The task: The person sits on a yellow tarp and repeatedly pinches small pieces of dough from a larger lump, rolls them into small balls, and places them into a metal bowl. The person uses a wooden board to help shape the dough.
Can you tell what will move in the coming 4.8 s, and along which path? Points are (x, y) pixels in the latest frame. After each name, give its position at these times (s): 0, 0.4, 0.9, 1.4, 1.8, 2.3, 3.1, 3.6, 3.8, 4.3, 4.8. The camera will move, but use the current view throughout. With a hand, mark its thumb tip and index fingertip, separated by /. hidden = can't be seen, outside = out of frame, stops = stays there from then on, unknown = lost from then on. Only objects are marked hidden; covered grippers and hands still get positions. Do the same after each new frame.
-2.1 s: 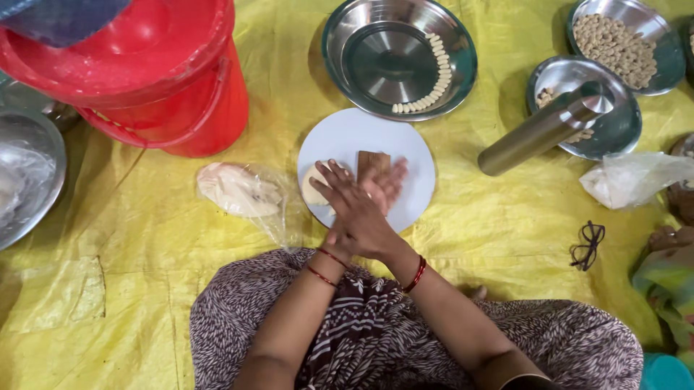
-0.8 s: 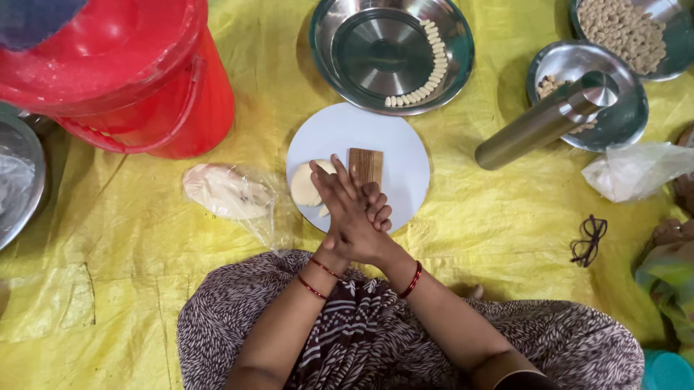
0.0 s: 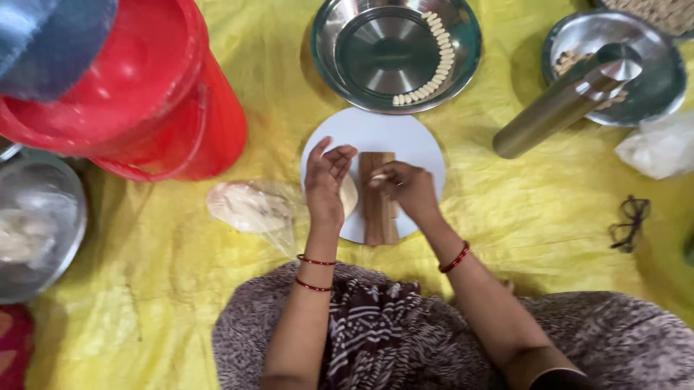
grooved wooden board: (378, 199) (378, 199) (378, 199) (378, 199) (378, 199) (378, 199) (378, 199) (378, 199) (378, 199) (367, 186) (373, 192)
small dough piece: (378, 178) (385, 183) (381, 172) (381, 156) (392, 90) (384, 94) stops
left hand: (322, 154)/(335, 139) (372, 199)/(370, 171) (372, 192)/(366, 166) (377, 192)/(364, 154) (362, 195)/(356, 165) (360, 196)/(352, 192) (359, 194)/(351, 188) (357, 197)/(350, 190) (357, 195)/(349, 182) (373, 222)/(375, 209) (414, 332)/(408, 325)
right hand: (374, 185)/(377, 175) (385, 185)/(381, 176) (374, 166)/(380, 144) (373, 158)/(378, 151) (383, 85)/(383, 77) (377, 83)/(370, 86) (373, 83)/(369, 76) (368, 83)/(369, 85) (366, 82)/(364, 79) (423, 281)/(425, 267) (411, 339)/(417, 331)

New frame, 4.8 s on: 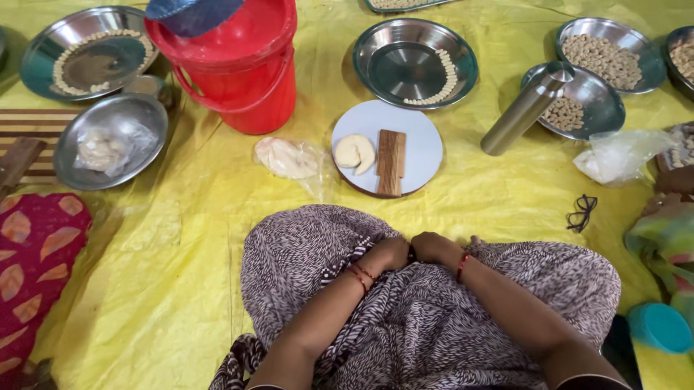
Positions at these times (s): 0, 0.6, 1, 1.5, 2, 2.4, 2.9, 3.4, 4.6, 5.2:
grooved wooden board: (390, 163) (390, 163) (390, 163) (390, 163) (399, 139) (398, 103) stops
strip of dough: (365, 156) (365, 156) (365, 156) (365, 156) (366, 147) (375, 148) hidden hidden (367, 137) (372, 142)
left hand: (411, 258)/(407, 257) (409, 260)/(408, 255) (411, 261)/(406, 260) (372, 180)/(372, 181) (372, 161)/(365, 162) (383, 149)/(378, 147) (381, 156)/(395, 133) (385, 148)/(387, 150) (366, 122)/(370, 138) (376, 138)/(367, 121)
right hand: (409, 256)/(414, 255) (413, 266)/(415, 265) (418, 268)/(421, 268) (395, 196)/(393, 196) (396, 163)/(390, 162) (382, 151)/(378, 136) (389, 149)/(385, 142) (391, 147)/(384, 139) (402, 144)/(400, 140) (404, 137)/(396, 124)

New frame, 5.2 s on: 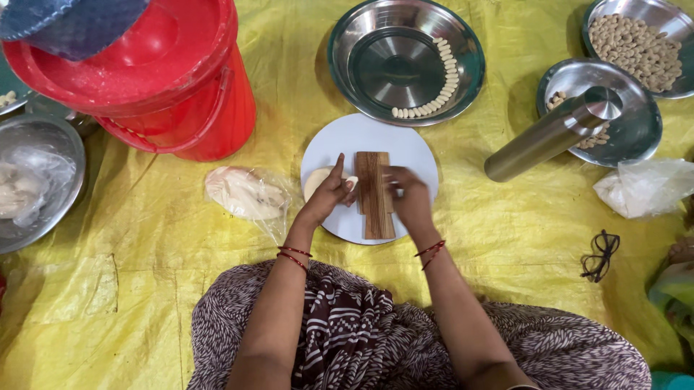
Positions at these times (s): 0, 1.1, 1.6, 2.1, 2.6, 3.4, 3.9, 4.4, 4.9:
strip of dough: (350, 182) (354, 199) (347, 191) (341, 183) (351, 183) (363, 187) (353, 183) (343, 178) (351, 192)
left hand: (355, 182)/(343, 154) (360, 196)/(361, 202) (343, 163)/(350, 182) (340, 165)/(349, 172) (354, 182)/(350, 153) (366, 195)/(370, 185) (361, 189)/(362, 196) (342, 165)/(343, 182) (359, 185)/(353, 155)
right hand: (390, 185)/(379, 170) (365, 206)/(366, 196) (401, 170)/(394, 177) (412, 171)/(422, 170) (381, 184)/(380, 172) (371, 183)/(371, 178) (372, 189)/(363, 184) (424, 166)/(414, 163) (365, 192)/(362, 173)

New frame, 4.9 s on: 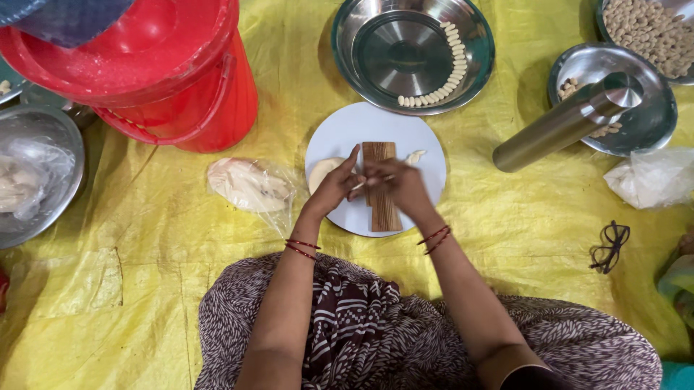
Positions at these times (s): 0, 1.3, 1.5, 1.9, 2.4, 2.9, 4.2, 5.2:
strip of dough: (357, 185) (358, 179) (353, 175) (352, 172) (352, 172) (358, 181) (364, 178) (353, 174)
left hand: (365, 178)/(359, 146) (362, 168)/(359, 183) (355, 160)/(358, 175) (355, 161)/(359, 175) (354, 162)/(354, 144) (361, 169)/(365, 152) (368, 180)/(369, 184) (354, 161)/(354, 177)
right hand: (372, 185)/(368, 166) (391, 168)/(386, 176) (432, 161)/(427, 166) (405, 168)/(422, 146) (417, 162)/(421, 150) (365, 185)/(362, 179) (381, 186)/(361, 167) (453, 150)/(445, 150)

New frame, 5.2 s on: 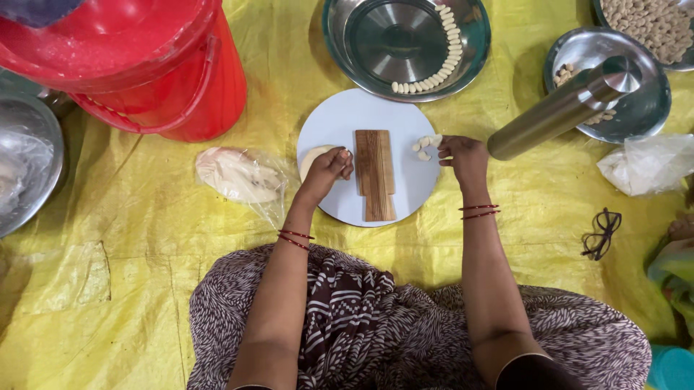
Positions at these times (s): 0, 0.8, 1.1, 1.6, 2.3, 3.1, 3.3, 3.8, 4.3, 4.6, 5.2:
strip of dough: (346, 163) (352, 163) (356, 171) (342, 163) (322, 152) (328, 161) (328, 161) (328, 161) (328, 161) (328, 161) hidden
small dough piece: hidden hidden hidden hidden (382, 150) (352, 179) (352, 182) (352, 189) (352, 196) (352, 200) (383, 162)
left hand: (346, 149)/(346, 166) (354, 169)/(355, 136) (361, 167)/(361, 139) (353, 173)/(362, 142) (303, 136)/(297, 128) (327, 142)/(374, 129) (356, 161)/(387, 139) (336, 153)/(385, 132) (346, 153)/(374, 174) (321, 144)/(379, 138) (374, 158)/(361, 138)
right hand: (447, 138)/(439, 138) (378, 171)/(365, 153) (365, 175)/(357, 164) (364, 177)/(358, 166) (382, 147)/(379, 149) (361, 164)/(359, 143) (327, 204)/(333, 148) (318, 235)/(312, 165) (326, 215)/(317, 180) (369, 175)/(362, 157) (380, 164)/(384, 153)

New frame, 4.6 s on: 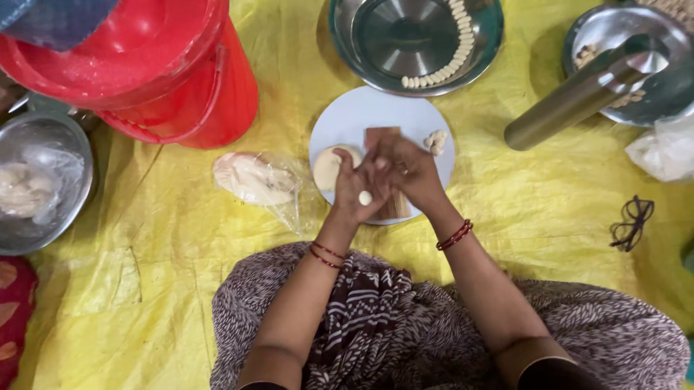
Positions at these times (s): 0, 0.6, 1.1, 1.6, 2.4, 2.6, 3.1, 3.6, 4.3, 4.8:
small dough piece: (365, 198) (395, 158) (387, 160) (388, 139) (394, 72) (391, 77) (395, 79) stops
left hand: (332, 144)/(390, 135) (386, 155)/(372, 135) (379, 196)/(370, 156) (374, 189)/(370, 151) (379, 194)/(372, 157) (375, 195)/(371, 160) (380, 196)/(371, 164) (377, 192)/(369, 155) (329, 129)/(326, 110) (331, 144)/(372, 123)
right hand: (381, 173)/(373, 155) (392, 160)/(396, 150) (385, 164)/(389, 142) (386, 130)/(391, 128) (391, 69)/(385, 69) (391, 71)/(386, 76) (397, 65)/(387, 70) (431, 127)/(438, 118) (422, 126)/(426, 124) (335, 197)/(312, 147)

